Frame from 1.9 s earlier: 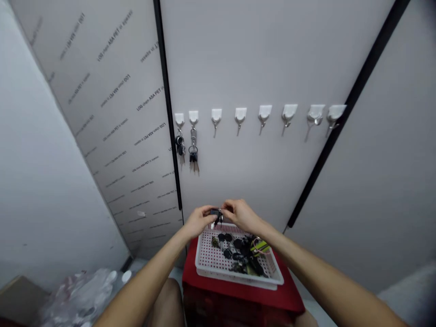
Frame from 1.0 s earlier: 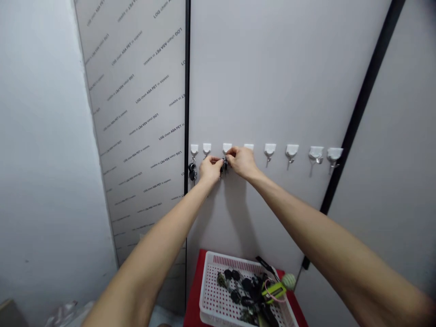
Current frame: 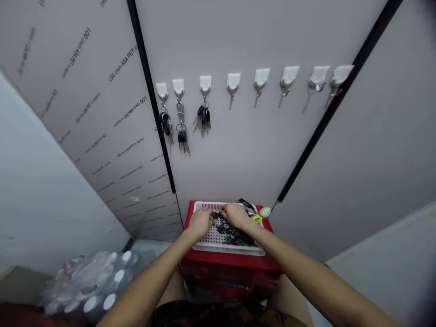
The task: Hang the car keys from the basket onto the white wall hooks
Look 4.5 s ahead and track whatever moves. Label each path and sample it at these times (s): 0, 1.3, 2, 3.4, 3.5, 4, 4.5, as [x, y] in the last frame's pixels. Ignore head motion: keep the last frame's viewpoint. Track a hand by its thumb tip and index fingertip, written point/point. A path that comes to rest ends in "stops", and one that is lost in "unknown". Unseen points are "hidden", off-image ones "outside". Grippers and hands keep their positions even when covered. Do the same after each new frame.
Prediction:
small black key set: [217, 216] [230, 102] [230, 113] stops
strap keychain with green charms: [258, 214] [258, 214] [258, 214] [261, 218] [258, 221] [250, 229] [254, 241]
left hand: [211, 220]/[215, 217] [233, 102]/[236, 113] [226, 207]/[228, 204] [245, 212]/[247, 217] [242, 209]/[247, 215] [242, 204]/[239, 200] [249, 184]/[250, 184]
right hand: [223, 213]/[224, 214] [236, 95]/[234, 101] [245, 207]/[239, 205] [256, 211]/[252, 199] [254, 212]/[250, 200] [254, 225]/[241, 219] [253, 165]/[247, 167]

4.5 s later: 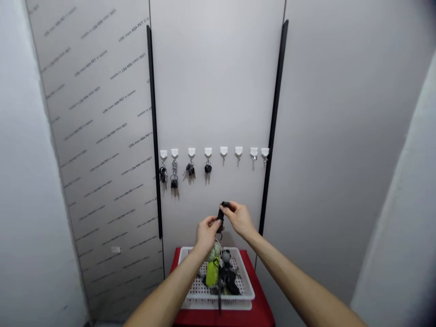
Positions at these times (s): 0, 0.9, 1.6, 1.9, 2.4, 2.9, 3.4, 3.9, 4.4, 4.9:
strap keychain with green charms: [216, 253] [224, 208] [222, 201] stops
large black car keys: [220, 269] [220, 269] [220, 269] [220, 269] [219, 271] [228, 234] [239, 164] [239, 171] stops
key rings with brass charm: [207, 279] [207, 279] [207, 279] [207, 279] [207, 279] [207, 279] [207, 279] [207, 279] [207, 279] [203, 271]
left hand: [222, 220]/[223, 221] [227, 184]/[226, 183] [222, 186]/[222, 182] [218, 209]/[218, 203] [214, 274]/[218, 267] [234, 239]/[234, 230] [240, 171]/[237, 164] [225, 211]/[226, 200] [193, 275]/[199, 272] [197, 261]/[201, 259]
right hand: [222, 205]/[219, 207] [226, 170]/[226, 171] [225, 174]/[224, 174] [229, 209]/[225, 204] [226, 265]/[221, 265] [231, 226]/[228, 228] [245, 159]/[240, 157] [248, 182]/[243, 177] [214, 275]/[213, 276] [214, 272]/[213, 275]

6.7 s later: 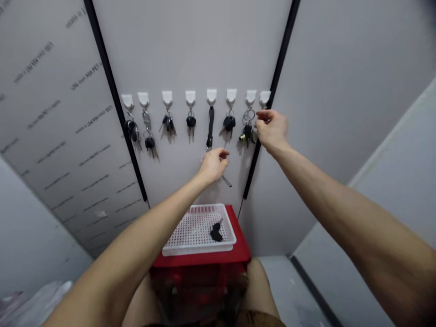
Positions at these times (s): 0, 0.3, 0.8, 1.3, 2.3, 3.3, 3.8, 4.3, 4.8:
black car key fob set: [216, 232] [216, 232] [214, 236] [253, 152] [259, 128] stops
left hand: [225, 163]/[228, 157] [208, 223]/[214, 221] [210, 233]/[213, 228] [247, 157]/[248, 149] unknown

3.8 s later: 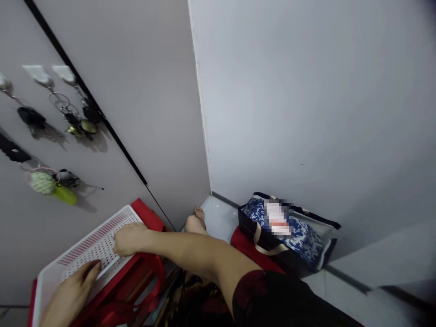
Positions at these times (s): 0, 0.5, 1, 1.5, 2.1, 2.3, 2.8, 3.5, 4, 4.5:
small black key set: outside outside outside outside outside outside outside [78, 262] [68, 263] [68, 263]
right hand: [114, 252]/[118, 246] [71, 225]/[52, 213] outside outside outside outside [10, 233]/outside [91, 256]/[84, 266] outside outside

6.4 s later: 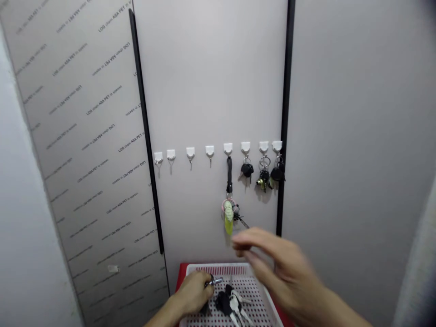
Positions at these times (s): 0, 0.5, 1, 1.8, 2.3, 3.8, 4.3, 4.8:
keys with silver clip: [212, 282] [219, 293] [219, 293] [219, 293] [219, 293] hidden hidden hidden
strap keychain with green charms: [230, 207] [230, 207] [230, 206] [225, 188] [219, 240] [233, 300] stops
large black car keys: [247, 170] [247, 170] [247, 170] [250, 158] [241, 152] hidden hidden hidden
key rings with brass charm: [264, 178] [264, 178] [264, 178] [264, 178] [264, 178] hidden [280, 175] [273, 170]
black car key fob set: [277, 174] [277, 174] hidden hidden hidden [281, 168] [282, 167] [290, 143]
left hand: [211, 289]/[215, 296] [224, 246]/[226, 243] [235, 186]/[227, 178] [231, 158]/[235, 163] [226, 208]/[229, 214] unknown

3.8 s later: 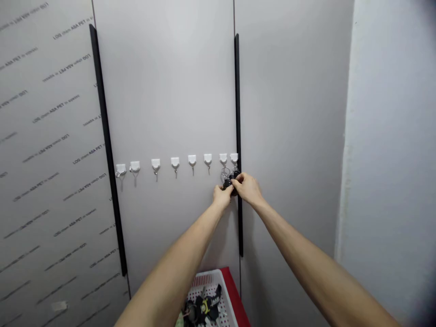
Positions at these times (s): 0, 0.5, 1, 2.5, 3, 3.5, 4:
key rings with brass charm: hidden [232, 184] [225, 180] [233, 180] [231, 177] [228, 174] [199, 249]
black car key fob set: [236, 177] [237, 176] [241, 156] [244, 171] [238, 171] [234, 171] [203, 240]
right hand: [233, 181]/[234, 183] [233, 175]/[232, 178] [238, 155]/[239, 156] [241, 169]/[238, 171] [236, 169]/[233, 169] [232, 167]/[232, 167] [206, 234]/[204, 232]

